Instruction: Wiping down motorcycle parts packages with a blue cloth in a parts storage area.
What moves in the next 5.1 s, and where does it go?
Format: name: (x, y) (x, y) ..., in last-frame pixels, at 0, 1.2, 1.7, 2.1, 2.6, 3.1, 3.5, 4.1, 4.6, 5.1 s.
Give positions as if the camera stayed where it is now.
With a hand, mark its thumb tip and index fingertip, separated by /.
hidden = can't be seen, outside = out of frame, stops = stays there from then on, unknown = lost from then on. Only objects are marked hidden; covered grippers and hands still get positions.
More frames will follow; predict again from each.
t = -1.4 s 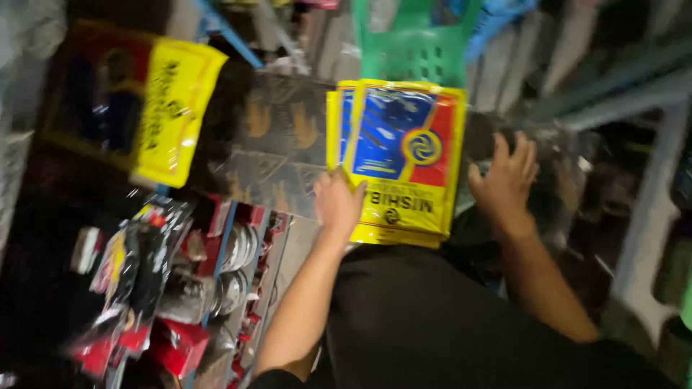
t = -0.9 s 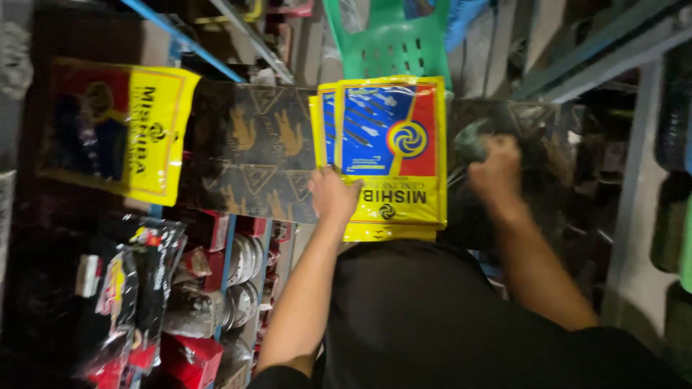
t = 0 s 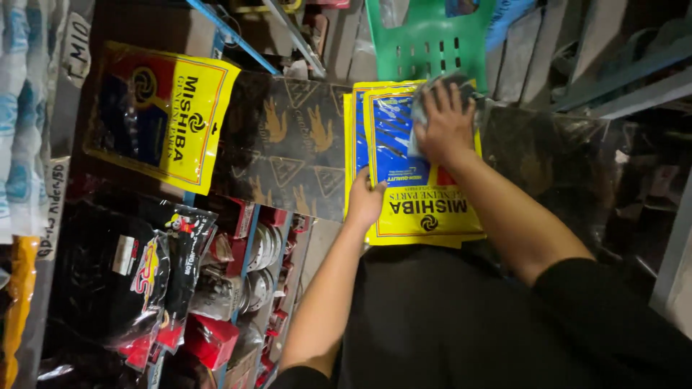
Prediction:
blue cloth: (446, 106) (415, 163) (407, 178) (400, 191) (417, 130) (418, 131) (429, 159) (421, 154) (422, 162) (428, 165)
left hand: (383, 183)/(372, 169) (383, 177)/(371, 162) (366, 157)/(371, 160) (377, 168)/(379, 168) (383, 180)/(375, 169) (384, 183)/(375, 173) (384, 185)/(373, 173) (385, 183)/(372, 172) (384, 185)/(371, 173) (391, 182)/(375, 172)
right hand: (419, 125)/(425, 93) (399, 192)/(392, 166) (388, 217)/(382, 189) (388, 224)/(373, 208) (406, 164)/(394, 136) (400, 165)/(392, 136) (422, 193)/(405, 168) (406, 186)/(396, 160) (404, 195)/(396, 170) (410, 198)/(403, 174)

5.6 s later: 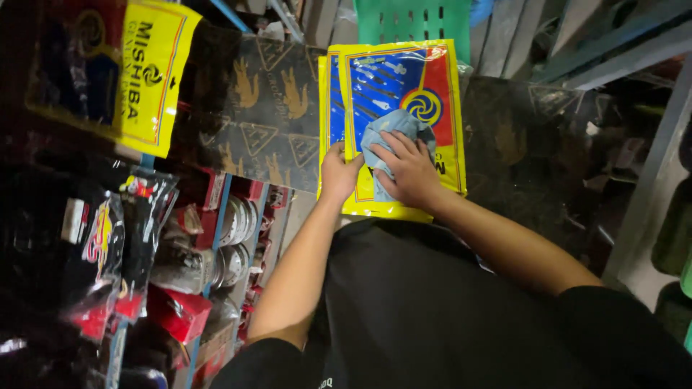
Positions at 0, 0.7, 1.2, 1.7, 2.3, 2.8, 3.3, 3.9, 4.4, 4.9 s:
blue cloth: (397, 139) (397, 139) (396, 137) (395, 138) (401, 142) (392, 140) (388, 140) (373, 145) (380, 131) (383, 125)
left hand: (360, 154)/(351, 146) (361, 159)/(350, 147) (360, 156)/(350, 144) (362, 155)/(348, 145) (364, 153)/(355, 140) (359, 162)/(349, 150) (359, 165)/(355, 160) (347, 162)/(351, 157) (351, 158)/(346, 153) (389, 181)/(401, 133)
right hand: (377, 172)/(372, 146) (380, 174)/(375, 146) (381, 172)/(374, 144) (380, 172)/(375, 147) (380, 176)/(377, 146) (372, 173)/(368, 143) (376, 180)/(366, 149) (367, 196)/(348, 154) (383, 169)/(367, 155) (395, 163)/(381, 151)

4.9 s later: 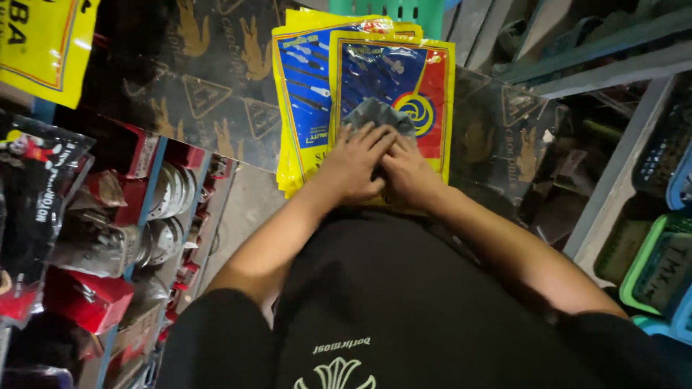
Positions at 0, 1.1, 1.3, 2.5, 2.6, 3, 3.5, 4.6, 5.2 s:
blue cloth: (376, 122) (365, 87) (400, 115) (376, 124) (374, 151) (376, 134) (381, 72) (382, 67) (385, 67)
left hand: (379, 181)/(395, 133) (367, 126)/(367, 101) (385, 149)/(398, 122) (370, 161)/(367, 146) (366, 186)/(365, 174) (368, 165)/(377, 135) (389, 95)/(393, 92) (398, 101)/(402, 75) (398, 102)/(404, 75)
right hand: (385, 163)/(372, 149) (402, 188)/(397, 147) (403, 193)/(405, 169) (408, 187)/(402, 157) (410, 183)/(402, 156) (412, 181)/(403, 155) (408, 190)/(401, 154) (411, 175)/(414, 170) (401, 188)/(412, 169)

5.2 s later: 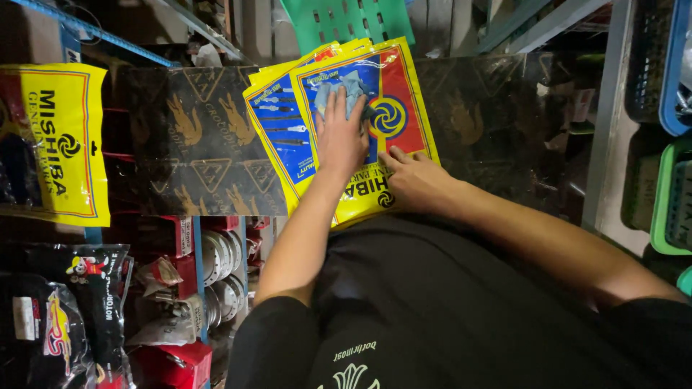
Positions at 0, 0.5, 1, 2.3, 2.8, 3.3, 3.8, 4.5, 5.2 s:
blue cloth: (344, 95) (368, 116) (340, 92) (367, 91) (356, 80) (347, 80) (394, 94) (383, 106) (386, 103)
left hand: (366, 123)/(363, 97) (379, 151)/(390, 120) (362, 123)/(361, 92) (380, 125)/(384, 91) (373, 105)/(378, 82) (367, 100)/(366, 80) (400, 124)/(410, 103) (386, 138)/(396, 111) (386, 135)/(399, 109)
right hand: (391, 202)/(397, 182) (398, 190)/(395, 179) (395, 188)/(395, 179) (395, 188)/(394, 179) (394, 190)/(394, 182) (390, 190)/(390, 183) (396, 187)/(396, 186) stops

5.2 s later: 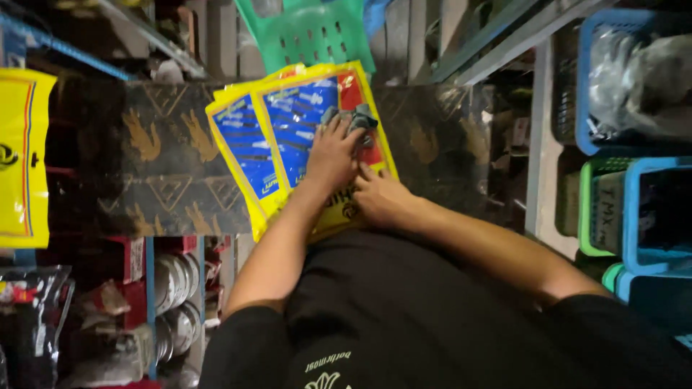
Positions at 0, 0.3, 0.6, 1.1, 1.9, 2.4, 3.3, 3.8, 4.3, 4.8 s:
blue cloth: (350, 123) (289, 110) (291, 98) (355, 126) (277, 106) (363, 119) (294, 170) (301, 167) (297, 100) (326, 176)
left hand: (351, 154)/(362, 129) (304, 138)/(307, 114) (307, 118)/(302, 99) (355, 155)/(367, 130) (295, 124)/(286, 103) (365, 146)/(377, 122) (312, 187)/(299, 168) (315, 185)/(308, 166) (317, 117)/(310, 96) (337, 200)/(339, 180)

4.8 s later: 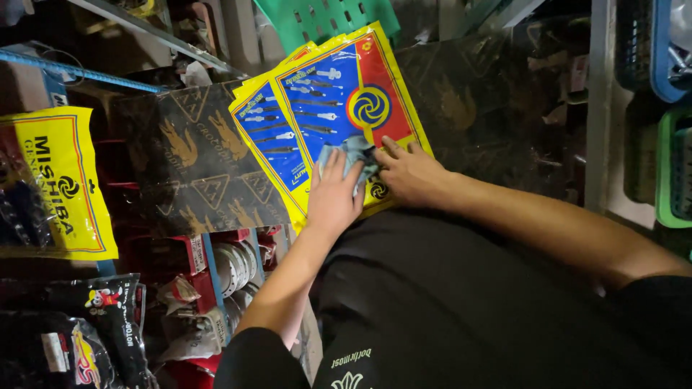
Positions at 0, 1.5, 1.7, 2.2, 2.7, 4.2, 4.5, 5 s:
blue cloth: (348, 160) (351, 153) (353, 128) (367, 100) (395, 133) (377, 152) (321, 118) (343, 79)
left hand: (363, 182)/(363, 162) (369, 178)/(364, 154) (368, 152)/(365, 130) (388, 121)/(379, 96) (405, 150)/(408, 135) (410, 201)/(405, 165) (336, 132)/(325, 108) (359, 97)/(347, 72)
right hand: (392, 179)/(389, 172) (393, 183)/(388, 174) (393, 182)/(389, 176) (392, 183)/(392, 178) (392, 193)/(393, 190) (380, 169)/(387, 156) (376, 172)/(382, 140) (386, 193)/(384, 161)

